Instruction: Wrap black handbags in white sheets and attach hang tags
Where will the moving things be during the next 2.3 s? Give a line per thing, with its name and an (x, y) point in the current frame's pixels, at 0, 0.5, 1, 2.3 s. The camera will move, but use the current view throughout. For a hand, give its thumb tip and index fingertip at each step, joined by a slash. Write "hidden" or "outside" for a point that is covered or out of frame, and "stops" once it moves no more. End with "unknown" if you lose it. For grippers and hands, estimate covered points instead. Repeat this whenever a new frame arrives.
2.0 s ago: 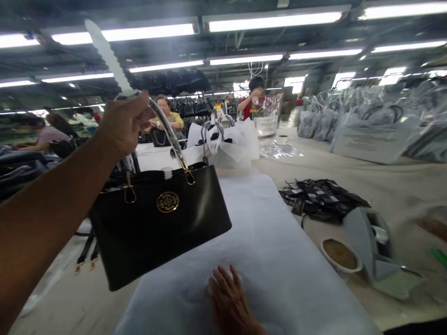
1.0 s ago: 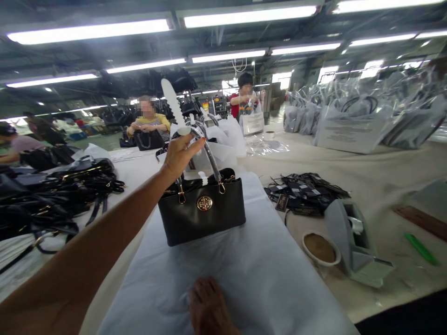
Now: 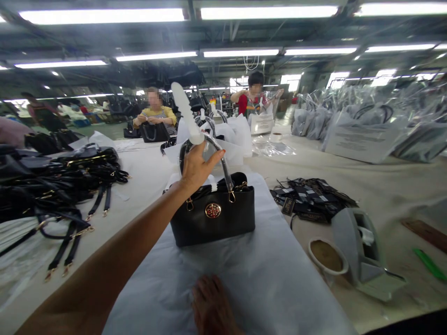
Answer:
black handbag with gold emblem: (213, 214) (226, 208) stops
white wrapping sheet: (227, 262) (227, 262) (227, 262) (206, 276)
left hand: (222, 150)/(215, 140) outside/(203, 272) outside/(208, 334) (174, 232)/(175, 240)
right hand: (192, 302)/(191, 290) outside/(237, 318) outside (232, 237)/(232, 239)

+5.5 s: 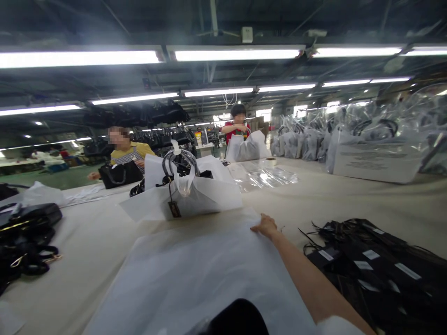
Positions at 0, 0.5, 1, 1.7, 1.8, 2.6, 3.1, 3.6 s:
black handbag with gold emblem: (236, 320) (236, 320) (195, 334) (206, 329) (204, 330) outside outside outside
white wrapping sheet: (206, 270) (209, 268) outside outside outside hidden hidden hidden
right hand: (253, 229)/(259, 218) (242, 212)/(244, 216) outside/(383, 272) unknown

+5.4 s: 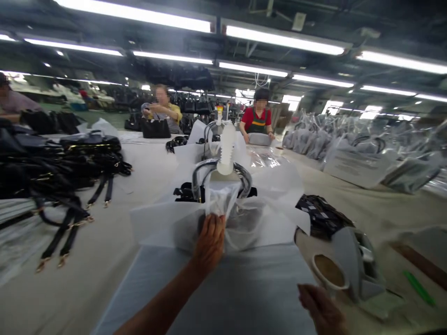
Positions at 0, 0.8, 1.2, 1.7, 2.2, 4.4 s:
white wrapping sheet: (229, 221) (221, 215) (220, 214) (222, 214) (223, 214) (217, 222)
left hand: (219, 234)/(225, 216) (218, 238)/(223, 222) (218, 238)/(222, 221) (214, 238)/(222, 225) (218, 233)/(222, 215) (226, 279)/(227, 268)
right hand: (306, 294)/(305, 294) (220, 214)/(223, 227) (217, 208)/(223, 226) (221, 217)/(226, 235) (232, 238)/(233, 253) (320, 240)/(318, 244)

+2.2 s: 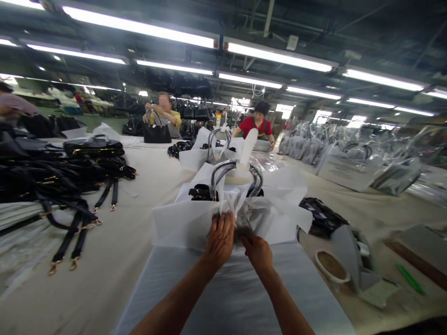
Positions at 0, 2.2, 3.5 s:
black hang tag: hidden (313, 235) (254, 272)
left hand: (230, 231)/(233, 214) (239, 276)/(238, 266) (242, 261)/(242, 265)
right hand: (242, 236)/(245, 250) (324, 234)/(321, 238) (251, 273)/(255, 281)

